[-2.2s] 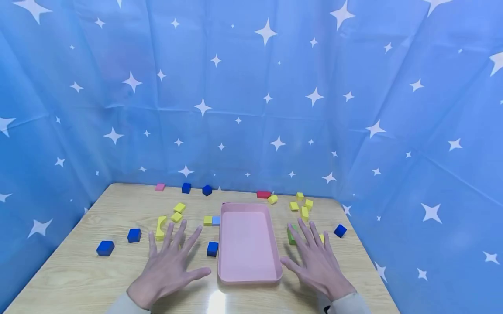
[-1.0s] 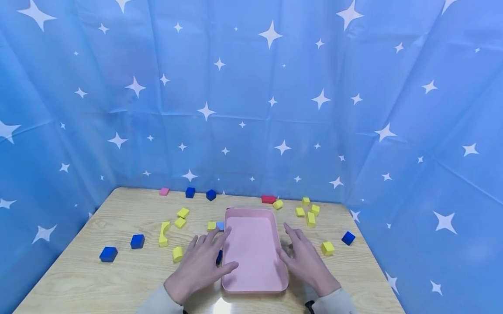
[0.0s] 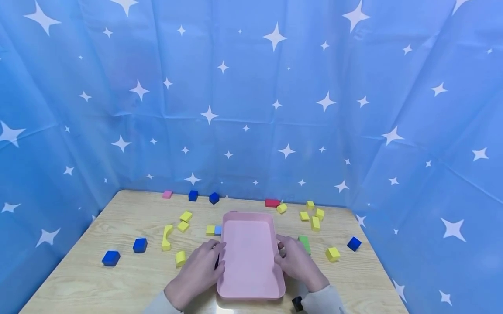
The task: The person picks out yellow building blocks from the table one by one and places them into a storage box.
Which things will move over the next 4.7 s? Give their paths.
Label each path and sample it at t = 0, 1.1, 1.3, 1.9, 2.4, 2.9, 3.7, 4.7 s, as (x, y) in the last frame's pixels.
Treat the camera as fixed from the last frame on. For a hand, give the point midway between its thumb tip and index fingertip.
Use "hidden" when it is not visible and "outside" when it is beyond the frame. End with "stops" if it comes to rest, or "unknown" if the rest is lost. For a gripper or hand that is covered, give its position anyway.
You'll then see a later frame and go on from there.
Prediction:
yellow cylinder block: (181, 258) hidden hidden hidden (183, 255) (184, 254) (200, 243) (233, 258)
left hand: (231, 254) (221, 242) (216, 242) (202, 252) (196, 259) (196, 260) (212, 247) (244, 263)

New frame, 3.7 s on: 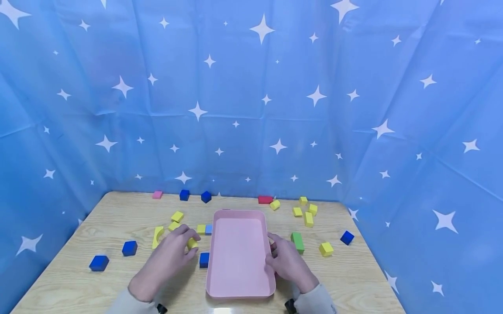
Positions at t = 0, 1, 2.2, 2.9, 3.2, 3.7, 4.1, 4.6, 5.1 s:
yellow cylinder block: (192, 243) (226, 257) (240, 278) stops
left hand: (204, 247) (237, 263) (243, 267) (219, 245) (204, 235) (184, 228) (177, 234) (170, 239) (169, 241)

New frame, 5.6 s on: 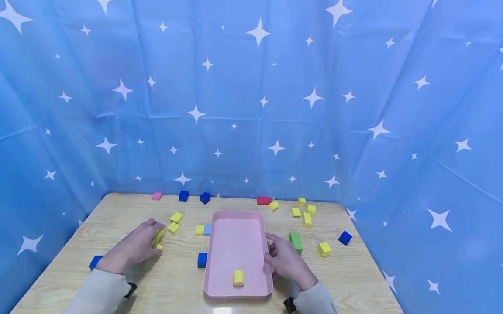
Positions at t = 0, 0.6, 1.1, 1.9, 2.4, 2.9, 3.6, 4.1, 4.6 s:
yellow arch block: (158, 238) (163, 235) (177, 238) (206, 248) (218, 261) (224, 269) (229, 275) stops
left hand: (169, 240) (174, 236) (190, 239) (218, 249) (230, 261) (236, 271) (229, 250) (215, 233) (208, 231)

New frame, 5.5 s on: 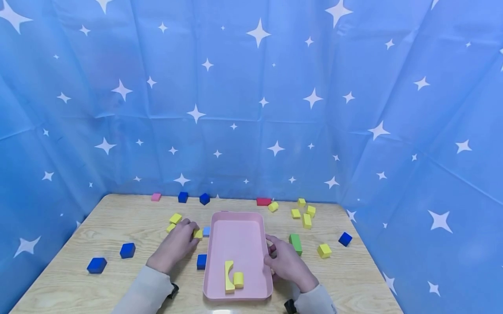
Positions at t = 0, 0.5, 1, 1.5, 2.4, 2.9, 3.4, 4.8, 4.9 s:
yellow half-round block: (198, 234) (197, 233) (205, 233) (208, 241) (216, 255) (218, 259) (221, 263) (213, 267) (213, 267)
left hand: (204, 236) (203, 236) (212, 236) (216, 244) (223, 259) (223, 261) (227, 265) (224, 252) (223, 249)

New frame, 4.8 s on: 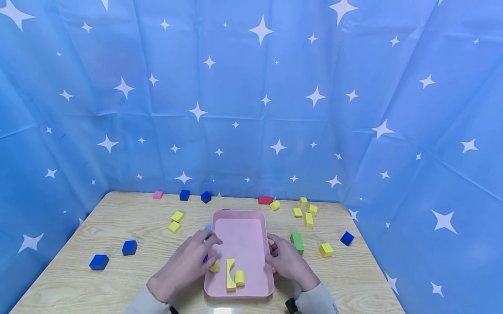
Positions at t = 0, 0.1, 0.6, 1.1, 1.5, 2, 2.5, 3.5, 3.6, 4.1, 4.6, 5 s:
yellow rectangular block: (178, 216) (178, 216) (178, 216) (177, 216) (177, 216) (179, 218) (181, 220) (186, 219) (189, 220) (196, 222) (206, 229) (215, 238)
left hand: (225, 250) (224, 247) (213, 235) (194, 224) (183, 218) (188, 220) (188, 224) (197, 221) (200, 222) (207, 224) (219, 231) (227, 240)

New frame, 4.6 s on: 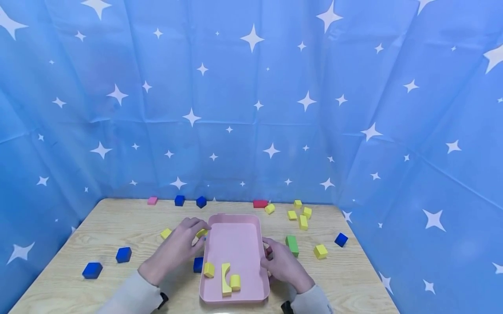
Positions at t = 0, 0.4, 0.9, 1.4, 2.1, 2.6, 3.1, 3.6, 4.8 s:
yellow rectangular block: (201, 233) (210, 241) (216, 250) (221, 253) (217, 259) stops
left hand: (214, 235) (222, 244) (228, 255) (233, 258) (224, 250) (214, 239) (198, 234) (188, 233) (182, 240)

